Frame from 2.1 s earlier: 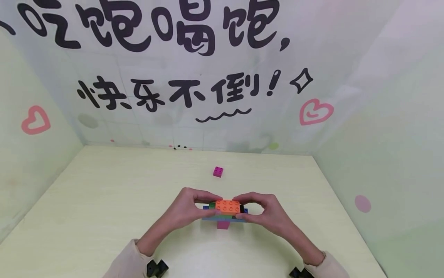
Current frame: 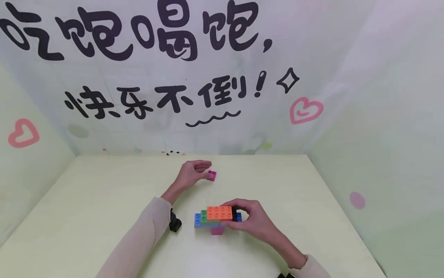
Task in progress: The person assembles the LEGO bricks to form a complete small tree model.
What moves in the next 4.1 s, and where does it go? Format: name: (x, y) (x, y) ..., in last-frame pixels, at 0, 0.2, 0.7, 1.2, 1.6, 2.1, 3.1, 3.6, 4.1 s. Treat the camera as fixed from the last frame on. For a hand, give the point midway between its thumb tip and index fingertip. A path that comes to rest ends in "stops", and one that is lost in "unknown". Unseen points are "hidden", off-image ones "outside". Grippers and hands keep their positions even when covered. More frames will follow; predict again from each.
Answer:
small magenta LEGO brick: (212, 176) (212, 176) (211, 174) (212, 184) (217, 205) (217, 209) stops
left hand: (212, 170) (212, 173) (212, 173) (212, 183) (219, 206) (221, 212) (220, 210) (214, 210) (216, 209)
right hand: (222, 218) (222, 218) (222, 217) (221, 216) (221, 216) (221, 216) (221, 216) (228, 210) (226, 212)

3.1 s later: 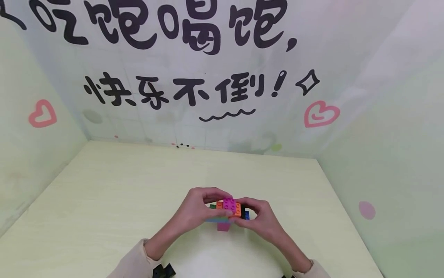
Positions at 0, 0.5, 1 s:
right hand: (232, 213) (240, 207) (238, 210)

